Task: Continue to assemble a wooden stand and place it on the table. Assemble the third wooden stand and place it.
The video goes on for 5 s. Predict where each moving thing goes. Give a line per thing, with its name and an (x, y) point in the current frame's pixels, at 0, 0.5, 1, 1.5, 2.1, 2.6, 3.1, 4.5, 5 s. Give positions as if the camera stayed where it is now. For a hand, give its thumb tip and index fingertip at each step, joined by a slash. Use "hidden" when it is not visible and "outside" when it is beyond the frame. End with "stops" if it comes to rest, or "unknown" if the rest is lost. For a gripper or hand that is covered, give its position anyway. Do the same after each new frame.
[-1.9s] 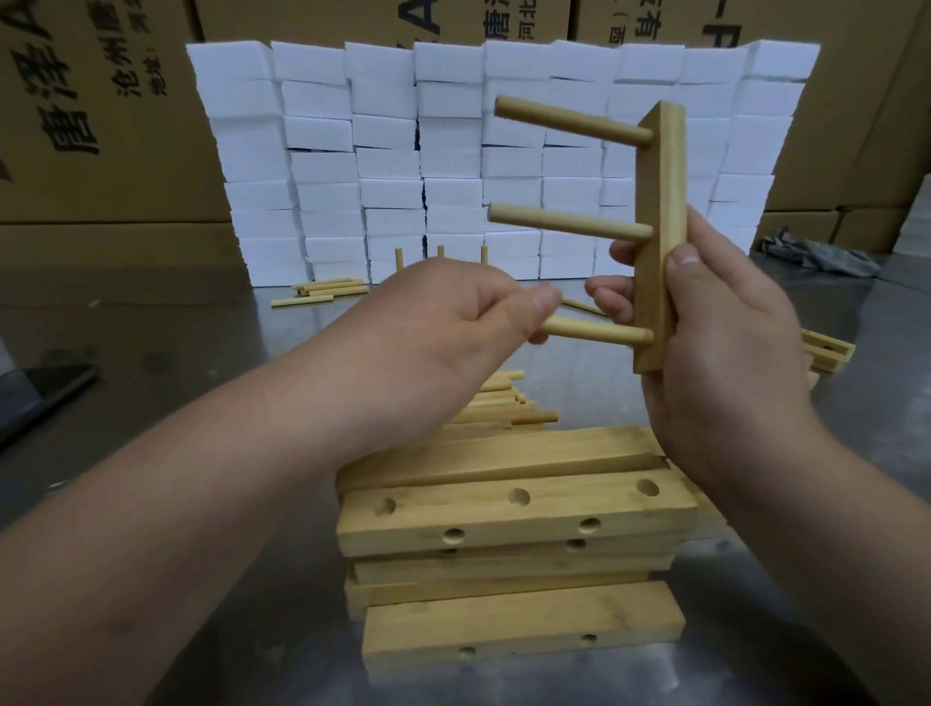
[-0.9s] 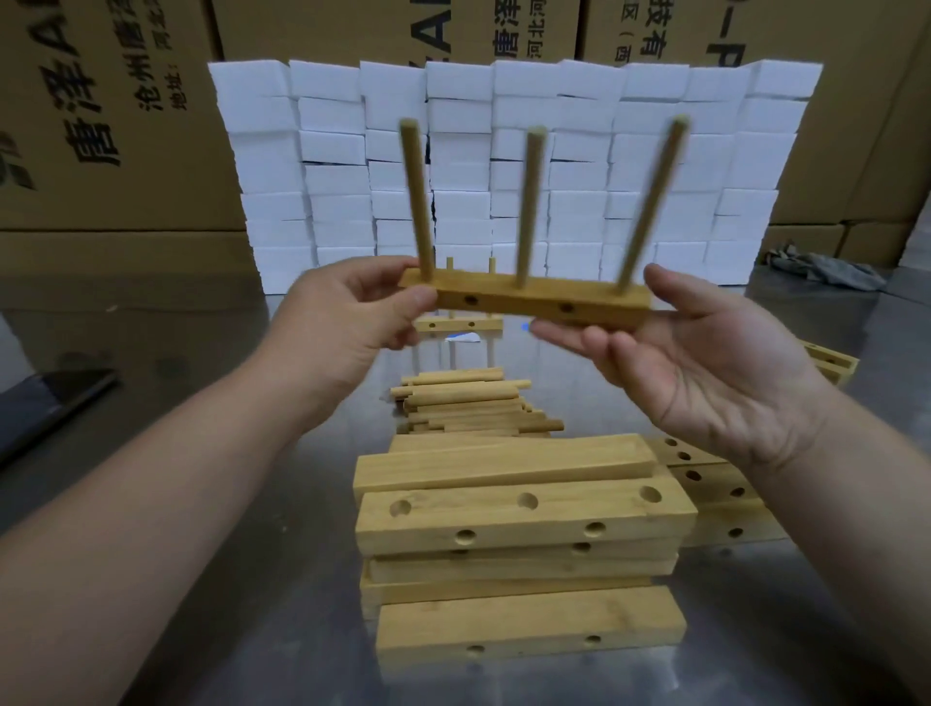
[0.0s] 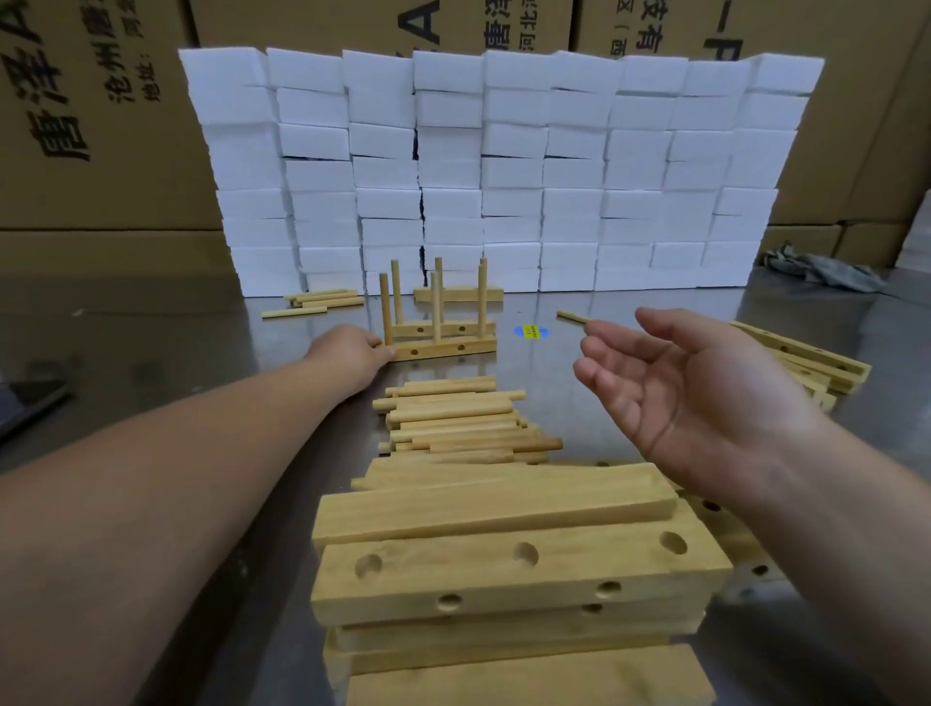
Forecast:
wooden stand base with pegs: (442, 348) (443, 339) (440, 334) (423, 359) stops
wooden block with drilled holes: hidden hidden hidden hidden (673, 413) (639, 331) (618, 339) (597, 349) (599, 351)
wooden dowel: hidden hidden hidden (440, 387) (447, 385) (420, 325) (464, 307) stops
wooden dowel: hidden hidden hidden (671, 386) (486, 349) stops
left hand: (394, 339)/(377, 341) (394, 329)/(377, 334) (392, 321)/(371, 330) (386, 375)/(399, 390) (389, 393)/(407, 381) (353, 332)/(383, 303) (399, 307)/(430, 313) (410, 291)/(452, 287) (428, 300)/(452, 308)
right hand: (623, 314)/(578, 328) (617, 316)/(576, 329) (611, 324)/(586, 334) (694, 386)/(691, 371) (689, 421)/(655, 379) (641, 311)/(607, 279) (597, 331)/(574, 277) (595, 324)/(546, 277) (590, 333)/(548, 280)

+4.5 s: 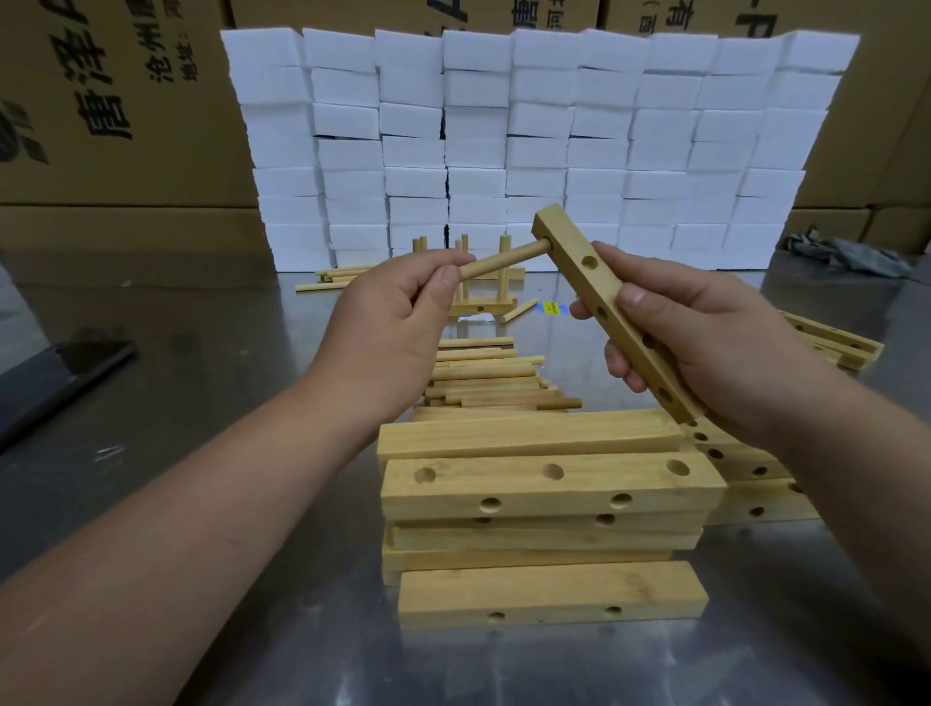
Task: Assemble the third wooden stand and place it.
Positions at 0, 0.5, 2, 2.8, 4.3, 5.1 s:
wooden block with drilled holes: (617, 313) (619, 313) (633, 306) (620, 293) (606, 274) (595, 280)
wooden dowel: (498, 262) (494, 268) (546, 235) (517, 214) (497, 203) (477, 242)
wooden dowel: hidden hidden (492, 316) (541, 295) (522, 282) (521, 323)
left hand: (451, 258)/(490, 252) (466, 267)/(488, 273) (448, 320)/(457, 330) (490, 302)/(509, 304) (413, 201)/(445, 236) (423, 231)/(454, 279)
right hand: (616, 290)/(573, 247) (611, 298)/(576, 249) (635, 301)/(602, 290) (624, 292)/(597, 233) (612, 283)/(592, 221) (610, 294)/(574, 243)

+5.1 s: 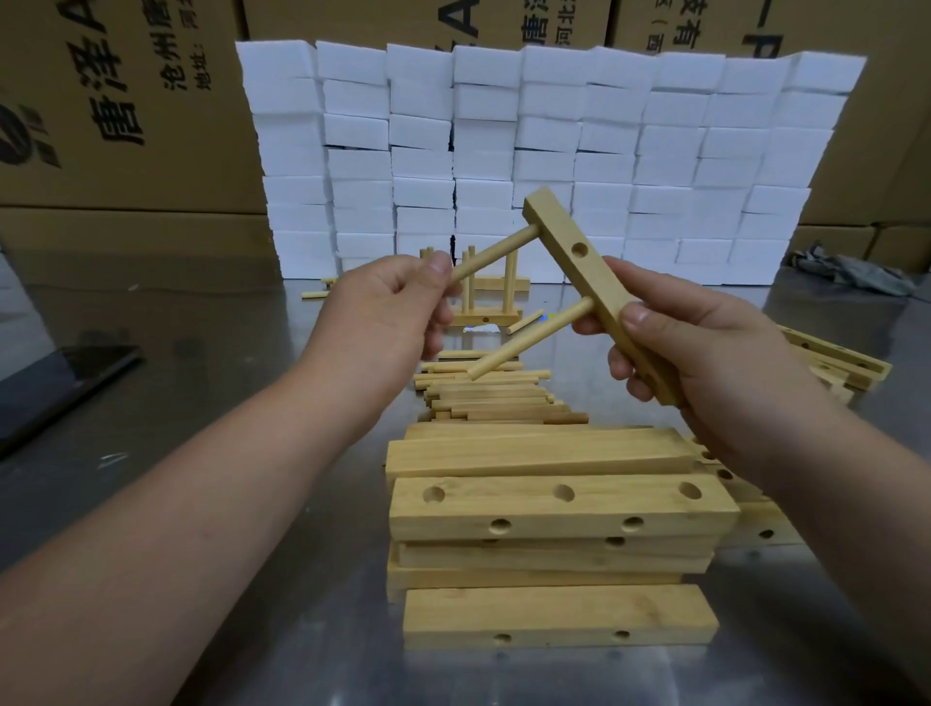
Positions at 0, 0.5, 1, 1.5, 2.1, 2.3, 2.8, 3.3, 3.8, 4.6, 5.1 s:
wooden block with drilled holes: (605, 297) (608, 285) (621, 277) (604, 290) (594, 296) (595, 296) (591, 298) (590, 298) (589, 302) (599, 289) (685, 268)
wooden dowel: (487, 256) (491, 234) (381, 273) (468, 249) (462, 254) (467, 265) (463, 260) (464, 262) (464, 269) (477, 266) (617, 144)
wooden dowel: (529, 338) (531, 314) (542, 304) (527, 333) (515, 341) (517, 340) (513, 341) (512, 341) (512, 346) (527, 358) (629, 222)
left hand: (434, 244)/(464, 294) (446, 259)/(455, 257) (325, 240)/(340, 240) (452, 270)/(466, 246) (457, 250)/(479, 229) (460, 264)/(487, 234) (453, 259)/(478, 247) (451, 263)/(479, 260) (466, 270)/(488, 261) (453, 256)/(486, 305) (447, 344)/(470, 349)
right hand: (619, 312)/(584, 260) (628, 298)/(601, 245) (642, 286)/(615, 235) (625, 302)/(590, 249) (615, 301)/(578, 253) (614, 304)/(575, 253) (603, 308)/(573, 254) (599, 310)/(574, 249) (599, 308)/(571, 252) (612, 304)/(589, 249) (707, 262)/(660, 255)

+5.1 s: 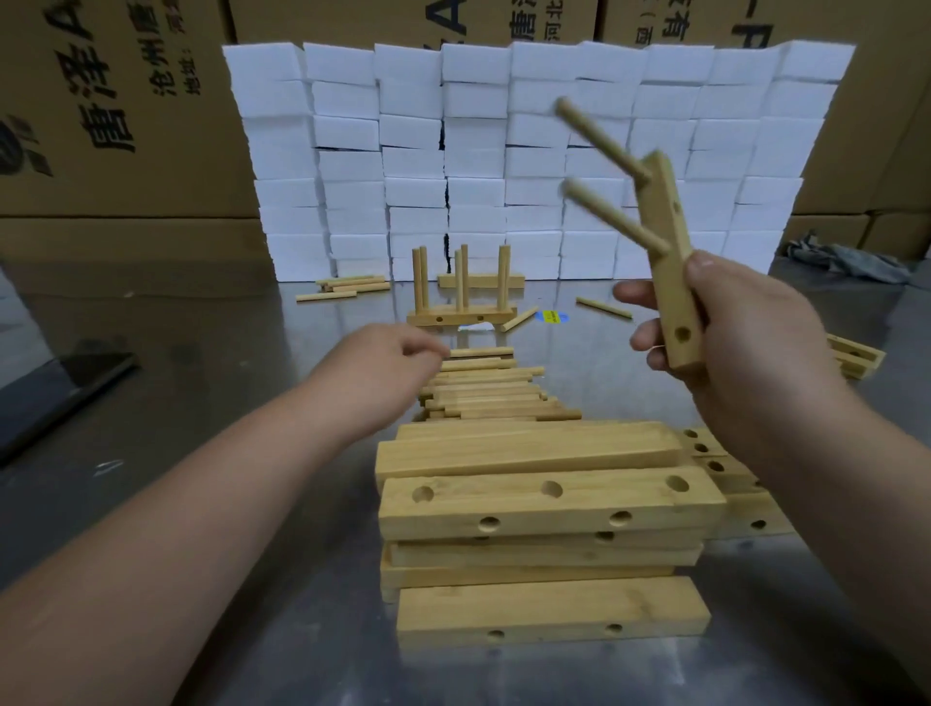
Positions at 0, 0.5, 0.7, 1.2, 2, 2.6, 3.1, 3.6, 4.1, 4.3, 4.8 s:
wooden block with drilled holes: (672, 262) (644, 304) (643, 304) (630, 297) (645, 279) (632, 262) (635, 242) (654, 281) (591, 329) (596, 332) (521, 287)
wooden dowel: (601, 140) (563, 226) (584, 214) (566, 208) (572, 198) (545, 174) (538, 151) (558, 170) (485, 234) (471, 241) (419, 216)
wooden dowel: (615, 217) (573, 260) (584, 245) (565, 251) (567, 249) (547, 247) (548, 234) (588, 206) (564, 227) (562, 233) (512, 203)
wooden dowel: hidden hidden (491, 391) (481, 337) (575, 329) (571, 338) (571, 334) (627, 261) (673, 222) (678, 220) (601, 189)
left hand: (439, 343)/(462, 348) (448, 380)/(456, 374) (452, 384)/(455, 382) (433, 334)/(444, 345) (503, 321)/(538, 313) (523, 323)/(559, 324) (533, 294)/(542, 356) (436, 245)/(479, 284) (465, 298)/(455, 262) (472, 309)/(479, 289) (431, 293)/(423, 263)
right hand: (694, 255)/(647, 249) (647, 306)/(616, 306) (642, 306)/(610, 307) (632, 303)/(603, 286) (655, 274)/(608, 284) (639, 263)/(596, 279) (651, 262)/(606, 239) (655, 274)/(621, 280) (623, 319)/(604, 345) (630, 315)/(622, 344) (668, 265)/(596, 311)

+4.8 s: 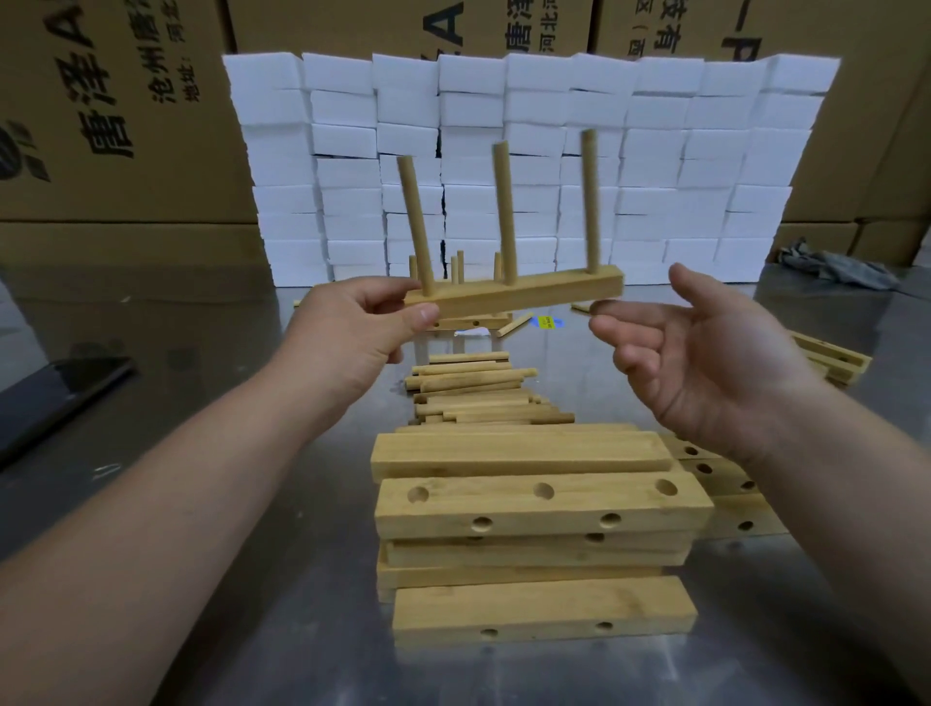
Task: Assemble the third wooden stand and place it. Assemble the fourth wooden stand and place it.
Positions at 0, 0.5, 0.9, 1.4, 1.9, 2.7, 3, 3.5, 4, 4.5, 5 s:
wooden block with drilled holes: (515, 294) (379, 347) (389, 354) (438, 337) (461, 327) stops
wooden dowel: (416, 224) (318, 317) (337, 322) (388, 300) (416, 289) stops
wooden dowel: (506, 213) (372, 302) (386, 312) (431, 298) (456, 290) stops
wooden dowel: (591, 201) (418, 290) (431, 303) (478, 295) (494, 288) stops
wooden block with drilled holes: (521, 453) (521, 453) (521, 453) (521, 453) (521, 453) (521, 453) (521, 453) (521, 453) (512, 452) (533, 372) (612, 293)
wooden dowel: hidden hidden hidden hidden hidden hidden (465, 367) (462, 367) (457, 367) (440, 267) (471, 278)
left hand: (428, 299)/(419, 270) (332, 352)/(318, 349) (337, 357)/(325, 359) (385, 330)/(379, 328) (412, 318)/(404, 317) (428, 340)/(432, 361) (409, 359)/(427, 364) (407, 371)/(425, 384) (416, 358)/(422, 361) (371, 278)/(385, 267) (407, 288)/(419, 286)
right hand: (658, 273)/(588, 317) (620, 311)/(584, 328) (605, 323)/(576, 339) (598, 324)/(569, 338) (594, 323)/(566, 336) (606, 322)/(582, 329) (611, 327)/(590, 334) (687, 352)/(694, 357) (562, 510)/(510, 462) (539, 372)/(528, 387) (629, 300)/(584, 303)

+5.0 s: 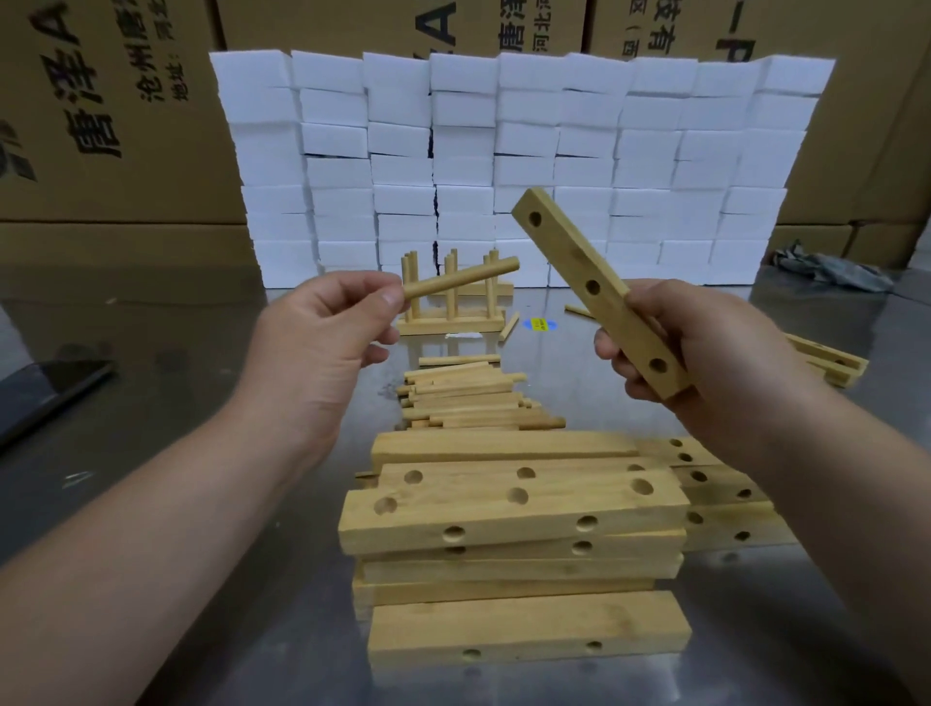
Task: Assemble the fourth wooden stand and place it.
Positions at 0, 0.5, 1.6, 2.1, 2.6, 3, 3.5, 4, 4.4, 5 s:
wooden block with drilled holes: (602, 294) (576, 309) (564, 290) (556, 293) (629, 297) (610, 313) (606, 318) (581, 309) (571, 306) (558, 286)
wooden dowel: (457, 278) (445, 266) (446, 275) (440, 275) (558, 195) (526, 223) (515, 242) (481, 230) (469, 229) (441, 210)
wooden dowel: hidden hidden hidden hidden (465, 399) (465, 399) (458, 399) (476, 306) (488, 312) (481, 304)
left hand: (390, 288)/(401, 286) (381, 280)/(389, 274) (393, 288)/(431, 316) (387, 276)/(428, 320) (411, 401)/(433, 390) (421, 397)/(423, 392) (411, 380)/(406, 398) (410, 333)/(405, 321) (424, 330)/(442, 316) (429, 315)/(453, 321)
right hand: (620, 301)/(573, 304) (589, 302)/(548, 295) (582, 306)/(537, 265) (568, 311)/(526, 263) (642, 289)/(615, 294) (621, 302)/(596, 313) (618, 318)/(589, 325) (588, 299)/(547, 299) (571, 303)/(533, 297) (556, 315)/(551, 232)

